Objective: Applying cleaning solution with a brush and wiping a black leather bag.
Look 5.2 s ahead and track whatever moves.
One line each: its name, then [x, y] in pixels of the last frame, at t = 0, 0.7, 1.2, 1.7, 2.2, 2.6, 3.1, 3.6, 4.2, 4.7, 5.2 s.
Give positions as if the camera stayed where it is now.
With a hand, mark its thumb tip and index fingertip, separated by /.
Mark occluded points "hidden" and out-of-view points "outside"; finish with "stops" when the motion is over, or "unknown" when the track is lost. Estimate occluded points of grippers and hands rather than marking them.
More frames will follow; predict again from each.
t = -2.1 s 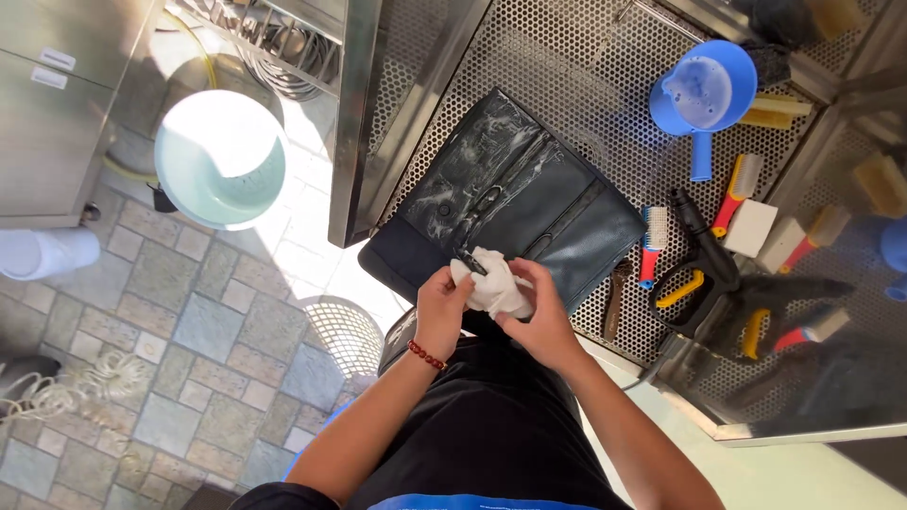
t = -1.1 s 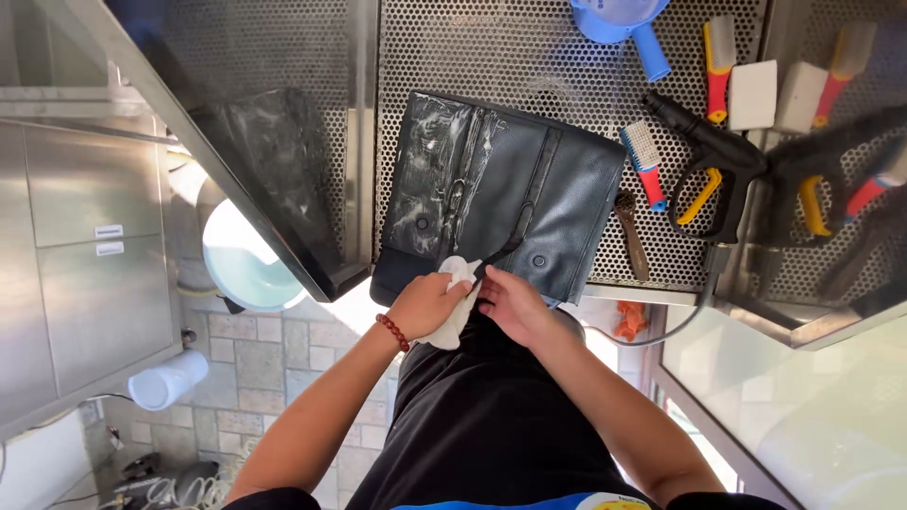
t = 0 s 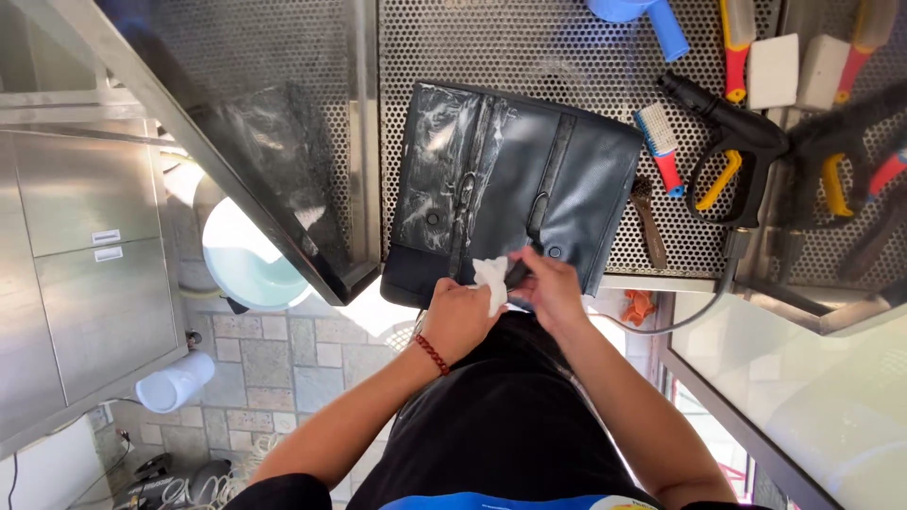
black leather bag: [510, 191] [493, 192] [478, 192] [480, 186] [495, 186] [499, 182] [496, 184] [485, 194] [478, 209] [481, 197] [468, 189]
white cloth: [490, 282] [455, 292] [445, 278] [459, 255] [464, 256] [463, 222] [409, 214] [456, 285] [443, 261] [505, 219] [467, 250]
left hand: [504, 310]/[482, 301] [453, 314]/[442, 304] [434, 270]/[458, 281] [458, 238]/[462, 241] [463, 249]/[470, 257] [455, 209]/[453, 225] [396, 221]/[388, 200] [441, 293]/[442, 283] [411, 260]/[440, 261] [435, 283]/[424, 267] [470, 278]/[464, 289]
right hand: [530, 246]/[517, 256] [511, 276]/[497, 288] [456, 345]/[463, 329] [463, 346]/[470, 334] [473, 351]/[480, 342] [477, 348]/[484, 336] [481, 341]/[487, 330] [462, 339]/[463, 323] [465, 338]/[458, 302] [519, 224]/[519, 208] [493, 264]/[478, 252]

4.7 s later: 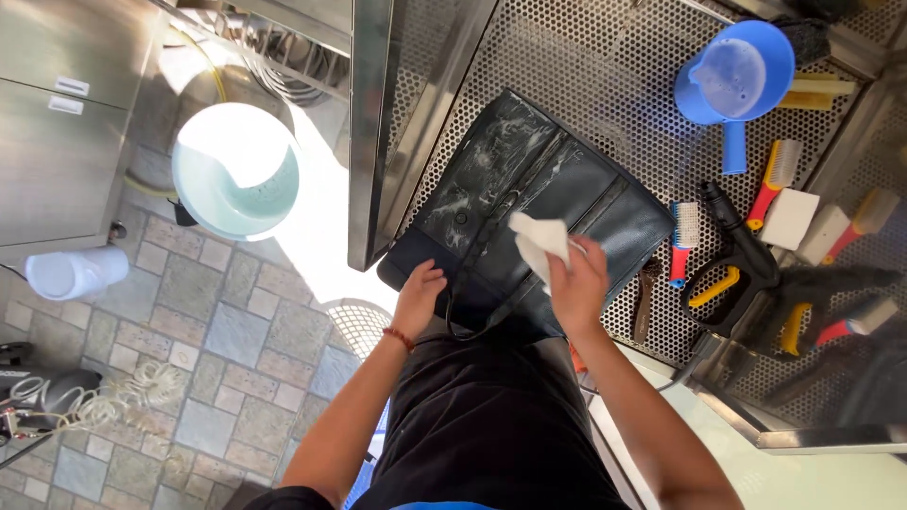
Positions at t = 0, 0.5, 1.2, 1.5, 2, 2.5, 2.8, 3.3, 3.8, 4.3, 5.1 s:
black leather bag: [524, 217] [516, 203] [490, 184] [484, 185] [504, 196] [509, 209] [507, 213] [518, 208] [546, 208] stops
white cloth: [540, 245] [489, 261] [508, 233] [472, 241] [497, 214] [561, 142] [535, 178] [583, 242] [580, 281] [562, 306] [551, 308]
left hand: [443, 281]/[434, 261] [481, 288]/[469, 296] [516, 297]/[507, 284] [527, 303]/[520, 287] [481, 303]/[479, 281] [466, 291]/[472, 278] [466, 272]/[460, 249] [463, 269]/[467, 251] [538, 258]/[526, 261] [494, 229]/[497, 235] [449, 232]/[472, 224]
right hand: [551, 255]/[557, 240] [508, 283]/[501, 267] [515, 245]/[515, 234] [490, 249]/[497, 239] [524, 226]/[516, 211] [555, 181]/[549, 160] [547, 195]/[538, 181] [588, 230]/[576, 219] [615, 267]/[613, 261] [633, 315]/[633, 265] [683, 307]/[688, 279]

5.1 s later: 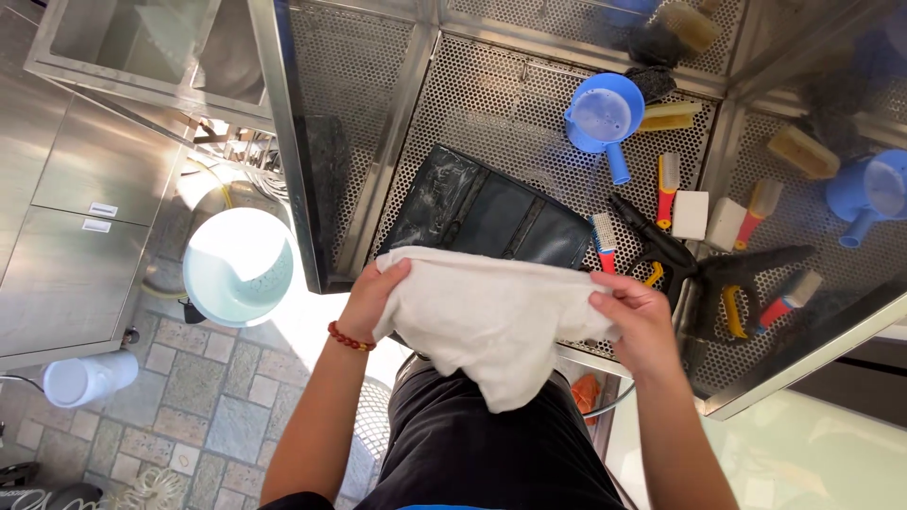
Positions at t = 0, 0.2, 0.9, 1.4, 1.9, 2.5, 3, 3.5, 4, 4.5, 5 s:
black leather bag: [485, 227] [485, 227] [485, 227] [485, 227] [485, 227] [485, 227] [485, 227] [485, 227] [443, 244] [430, 213] [442, 194]
white cloth: [493, 315] [499, 300] [488, 281] [515, 272] [512, 259] [537, 289] [485, 289] [509, 290] [453, 262] [449, 256] [444, 212]
left hand: [402, 261]/[421, 256] [388, 260]/[413, 256] [362, 248]/[342, 224] [386, 254]/[377, 249] [391, 237]/[390, 223] [511, 258]/[501, 247] [468, 265]/[455, 269] [451, 306]/[439, 305] [426, 301]/[427, 309] [381, 267]/[419, 252] [371, 273]/[422, 246]
right hand: [598, 298]/[597, 276] [644, 292]/[634, 263] [604, 269]/[615, 244] [642, 262]/[645, 260] [644, 262]/[638, 234] [515, 244]/[512, 209] [532, 278]/[521, 252] [517, 287]/[523, 271] [455, 278]/[436, 244] [449, 268]/[434, 243] [434, 242]/[427, 217]

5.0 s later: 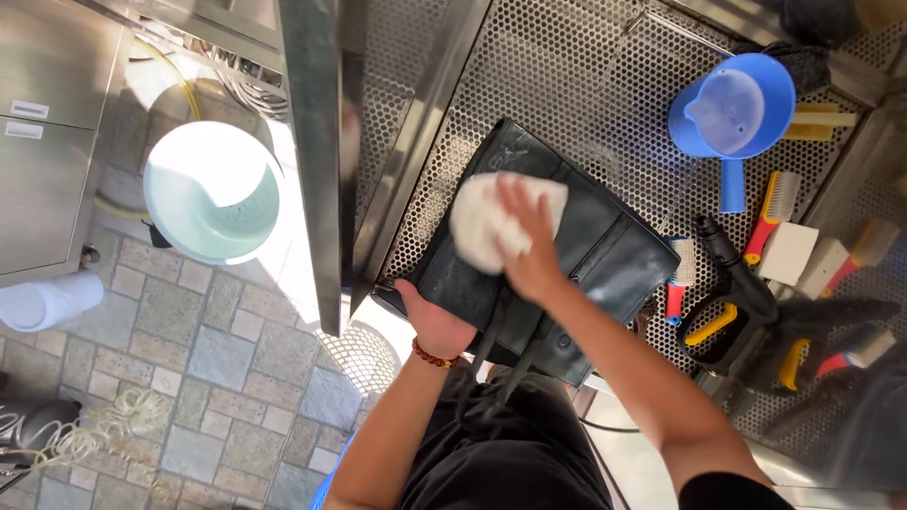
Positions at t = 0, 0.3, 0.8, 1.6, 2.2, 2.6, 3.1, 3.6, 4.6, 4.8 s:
black leather bag: [536, 258] [558, 260] [566, 267] [626, 321] [598, 322] [564, 365] [583, 355] [588, 381] [642, 337] [666, 355]
white cloth: [503, 217] [498, 267] [587, 253] [557, 215] [650, 197] [668, 249] [766, 280] [657, 303] [561, 332] [584, 275]
left hand: [397, 278]/[463, 246] [402, 293]/[472, 252] [388, 290]/[466, 249] [451, 342]/[517, 272] [605, 427]/[593, 345] [635, 458]/[617, 338] [627, 478]/[603, 312] [648, 487]/[628, 344] [439, 331]/[532, 306] [460, 348]/[522, 287]
right hand: [485, 256]/[479, 221] [495, 285]/[488, 250] [599, 293]/[593, 242] [547, 227]/[552, 174] [633, 228]/[629, 206] [610, 313]/[617, 287] [817, 260]/[776, 240] [631, 356]/[630, 325] [536, 353]/[521, 321] [564, 297]/[560, 246]

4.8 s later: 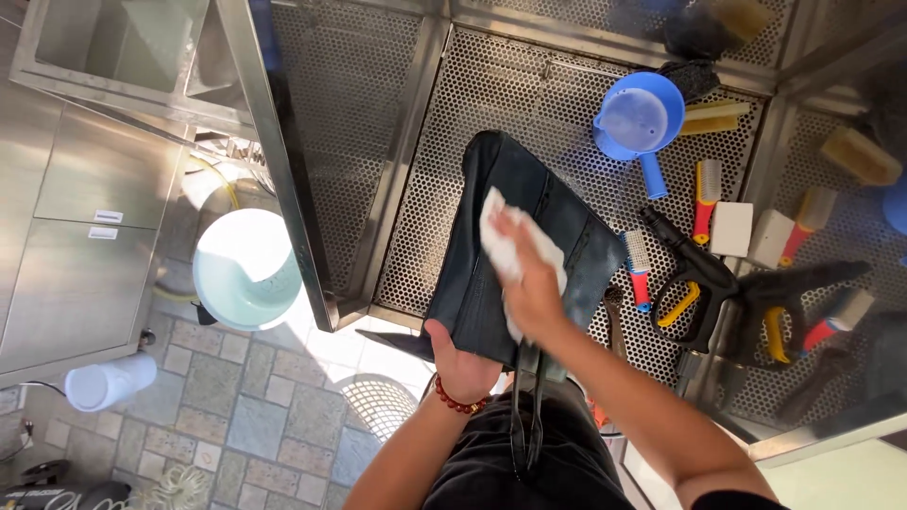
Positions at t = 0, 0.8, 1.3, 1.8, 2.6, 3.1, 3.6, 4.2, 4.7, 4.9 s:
black leather bag: [522, 255] [509, 268] [498, 275] [494, 274] [504, 271] [500, 263] [497, 272] [498, 259] [497, 278] [491, 268]
white cloth: [517, 252] [482, 314] [497, 263] [490, 250] [449, 219] [410, 311] [511, 170] [455, 172] [448, 154] [512, 184]
left hand: [426, 323]/[479, 276] [379, 322]/[437, 290] [372, 315]/[436, 264] [374, 314]/[436, 265] [396, 312]/[450, 266] [370, 311]/[420, 281] [415, 328]/[443, 280] [401, 312]/[440, 262] [382, 315]/[425, 270] [370, 305]/[420, 264]
right hand: [507, 273]/[493, 230] [468, 351]/[433, 317] [517, 223]/[503, 221] [505, 230]/[503, 212] [465, 251]/[450, 224] [440, 310]/[416, 287] [510, 165]/[500, 139] [487, 184]/[470, 157] [468, 172]/[459, 147] [516, 197]/[511, 175]

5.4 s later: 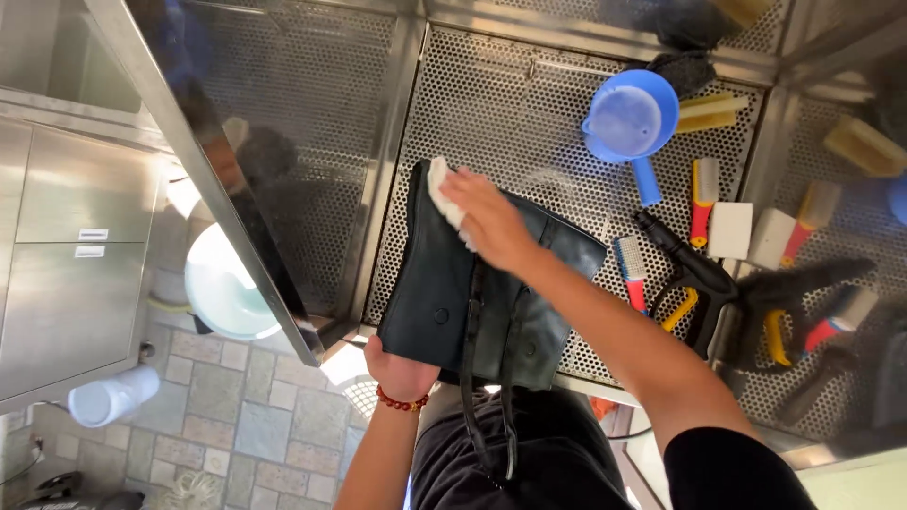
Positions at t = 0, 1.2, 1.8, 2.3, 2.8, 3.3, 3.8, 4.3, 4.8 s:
black leather bag: [488, 280] [477, 280] [478, 287] [479, 300] [476, 296] [470, 292] [469, 295] [481, 293] [480, 292]
white cloth: [446, 195] [379, 336] [392, 315] [446, 240] [463, 231] [469, 227] [462, 297] [443, 344] [462, 329]
left hand: [367, 335]/[419, 282] [342, 322]/[397, 308] [338, 327]/[402, 283] [345, 326]/[407, 286] [339, 315]/[395, 278] [345, 318]/[394, 287] [347, 321]/[394, 289] [398, 324]/[421, 309] [433, 363]/[435, 361]
right hand: [454, 239]/[431, 214] [420, 327]/[391, 314] [424, 331]/[401, 303] [462, 264]/[445, 246] [474, 261]/[462, 235] [475, 265]/[464, 237] [489, 297]/[475, 275] [457, 358]/[443, 336] [470, 349]/[457, 330]

